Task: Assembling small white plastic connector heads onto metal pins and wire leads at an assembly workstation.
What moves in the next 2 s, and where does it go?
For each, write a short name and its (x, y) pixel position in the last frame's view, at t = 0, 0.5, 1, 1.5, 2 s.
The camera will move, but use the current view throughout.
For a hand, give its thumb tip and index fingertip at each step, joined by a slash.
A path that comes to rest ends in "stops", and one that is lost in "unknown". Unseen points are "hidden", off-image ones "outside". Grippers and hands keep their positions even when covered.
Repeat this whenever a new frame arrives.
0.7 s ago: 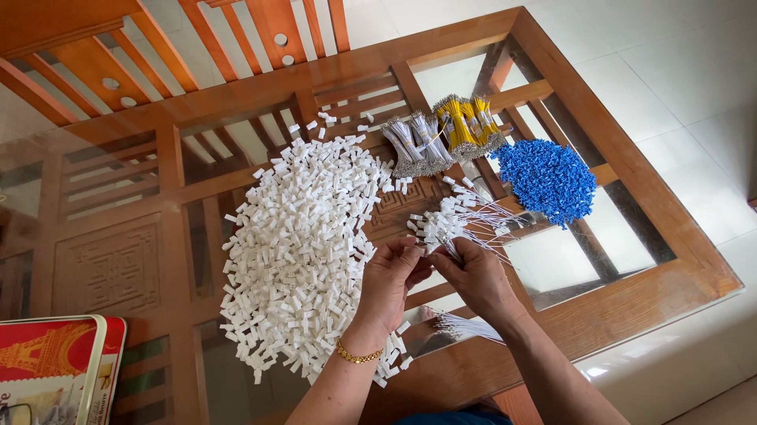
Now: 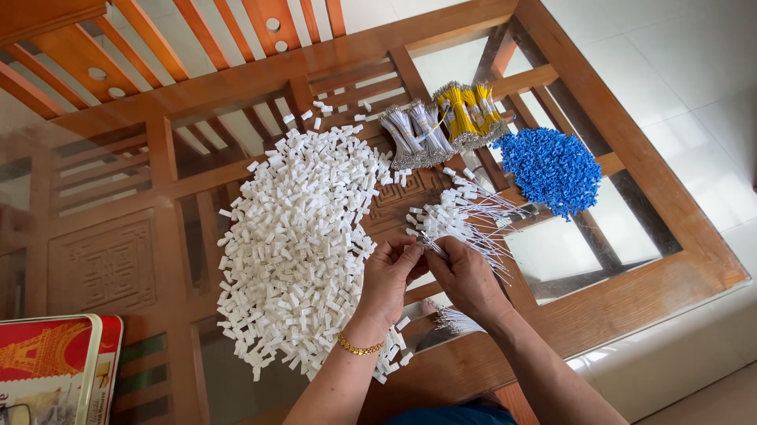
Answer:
small bunch of white wire leads: (436, 248) (465, 230) (486, 205) (495, 200) (494, 194)
left hand: (418, 247)/(414, 241) (382, 237)/(378, 229) (373, 255)/(367, 254) (384, 252)/(382, 246) (457, 243)/(464, 235)
right hand: (427, 257)/(430, 261) (449, 237)/(452, 244) (466, 222)/(461, 213) (483, 215)/(475, 204) (488, 214)/(481, 209)

